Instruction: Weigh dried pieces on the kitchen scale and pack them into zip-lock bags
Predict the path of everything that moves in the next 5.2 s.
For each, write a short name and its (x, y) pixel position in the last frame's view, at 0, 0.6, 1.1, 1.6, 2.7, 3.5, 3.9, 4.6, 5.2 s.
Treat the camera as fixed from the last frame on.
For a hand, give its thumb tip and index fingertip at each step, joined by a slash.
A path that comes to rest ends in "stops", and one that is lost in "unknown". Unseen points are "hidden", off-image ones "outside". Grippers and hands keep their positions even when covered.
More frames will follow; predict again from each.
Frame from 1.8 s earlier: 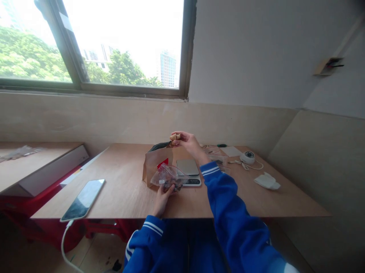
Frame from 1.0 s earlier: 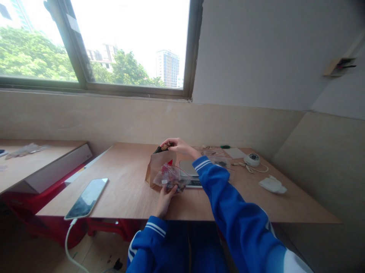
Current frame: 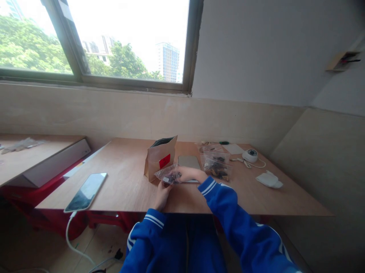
clear zip-lock bag with small white label: (168, 175) (166, 174) (166, 174) (166, 174) (173, 172) (177, 174) stops
bunch of brown dried pieces: hidden (174, 172) (177, 161) (160, 142) hidden hidden hidden hidden hidden
bunch of brown dried pieces: hidden hidden hidden hidden hidden hidden hidden (180, 174) (187, 164)
left hand: (175, 182)/(171, 174) (174, 181)/(172, 174) (174, 180)/(172, 175) (173, 179)/(172, 174) (174, 180)/(172, 174) (174, 180)/(176, 176) stops
right hand: (176, 183)/(166, 179) (173, 177)/(169, 174) (177, 164)/(172, 159) (163, 145)/(157, 142) (184, 182)/(172, 176) (176, 183)/(171, 176) (177, 180)/(173, 177) (177, 179)/(173, 174) (183, 168)/(181, 162)

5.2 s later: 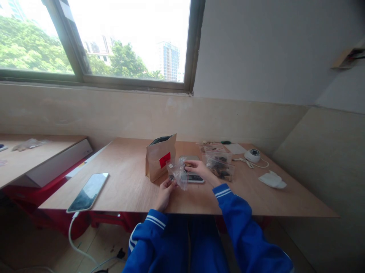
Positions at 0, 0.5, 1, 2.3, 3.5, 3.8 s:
bunch of brown dried pieces: (189, 165) (178, 132) (164, 139) hidden hidden hidden
right hand: (185, 168)/(183, 162) (173, 135)/(173, 129) (161, 140)/(158, 139) (170, 136)/(170, 138) (184, 182)/(182, 181) (189, 165)/(189, 164)

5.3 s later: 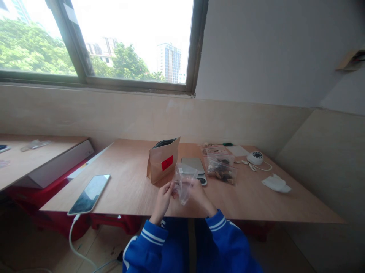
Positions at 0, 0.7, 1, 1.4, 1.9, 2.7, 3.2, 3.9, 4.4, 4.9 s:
clear zip-lock bag with small white label: (182, 186) (182, 183) (178, 184) (174, 186) (174, 186) (165, 183) (166, 181) (163, 181) (164, 186) (166, 187)
left hand: (176, 183)/(178, 189) (176, 186)/(177, 183) (172, 186)/(174, 185) (170, 187)/(173, 187) (170, 188)/(171, 188) (162, 194)/(159, 193) (163, 189)/(162, 185) (163, 190)/(162, 186) (162, 192)/(161, 190) (164, 192)/(161, 192)
right hand: (180, 184)/(177, 182) (175, 185)/(173, 183) (176, 184)/(175, 182) (176, 185)/(173, 184) (176, 188)/(176, 185) (168, 143)/(168, 135) (176, 185)/(173, 184) (174, 192)/(172, 191) (172, 143)/(172, 144) (171, 140)/(172, 135)

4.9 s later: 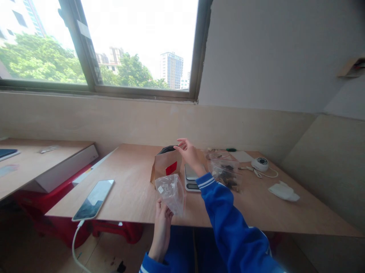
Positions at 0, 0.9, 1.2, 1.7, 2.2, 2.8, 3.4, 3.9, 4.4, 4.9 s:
clear zip-lock bag with small white label: (171, 193) (187, 192) (177, 188) (138, 203) (132, 189) (134, 185) stops
clear zip-lock bag of dried slices: hidden hidden hidden (229, 181) (229, 184) (185, 197) (190, 206) (205, 198) (178, 188) (172, 185)
left hand: (168, 199)/(165, 198) (170, 192)/(172, 190) (167, 182)/(168, 185) (129, 189)/(131, 193) (143, 187)/(139, 182) (196, 199)/(199, 210) (199, 209)/(200, 225) (184, 202)/(190, 199) unknown
right hand: (175, 146)/(176, 141) (196, 173)/(192, 175) (177, 194)/(179, 188) (215, 179)/(211, 178) (230, 176)/(229, 177) (199, 199)/(198, 203) (201, 203)/(203, 210) (216, 187)/(216, 189) (185, 189)/(183, 185) (170, 192)/(165, 182)

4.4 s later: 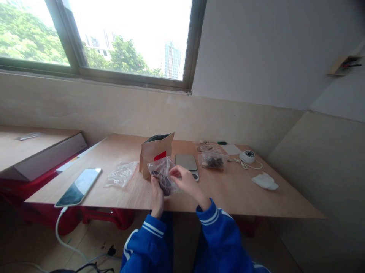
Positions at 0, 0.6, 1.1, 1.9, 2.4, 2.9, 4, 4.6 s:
bunch of dark dried slices: hidden hidden (164, 170) (153, 136) hidden hidden hidden hidden
bunch of dark dried slices: hidden hidden hidden hidden hidden hidden (169, 180) (174, 143)
right hand: (171, 177)/(170, 174) (157, 180)/(153, 171) (160, 174)/(157, 172) (156, 140)/(149, 136) (170, 172)/(166, 173) (159, 182)/(154, 171) (161, 186)/(163, 184) (171, 141)/(171, 138)

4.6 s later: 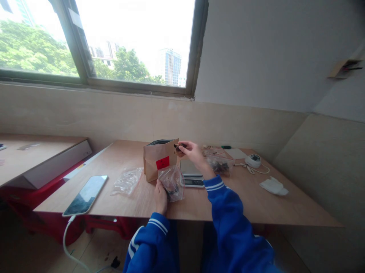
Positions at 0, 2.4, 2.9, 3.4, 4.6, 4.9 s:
left hand: (158, 179)/(166, 180) (157, 180)/(164, 179) (161, 177)/(166, 176) (166, 186)/(169, 181) (161, 187)/(165, 178) (163, 185)/(166, 179)
right hand: (177, 147)/(177, 144) (184, 159)/(178, 157) (170, 192)/(170, 186) (169, 193)/(168, 190) (171, 182)/(174, 181) (171, 182)/(170, 180)

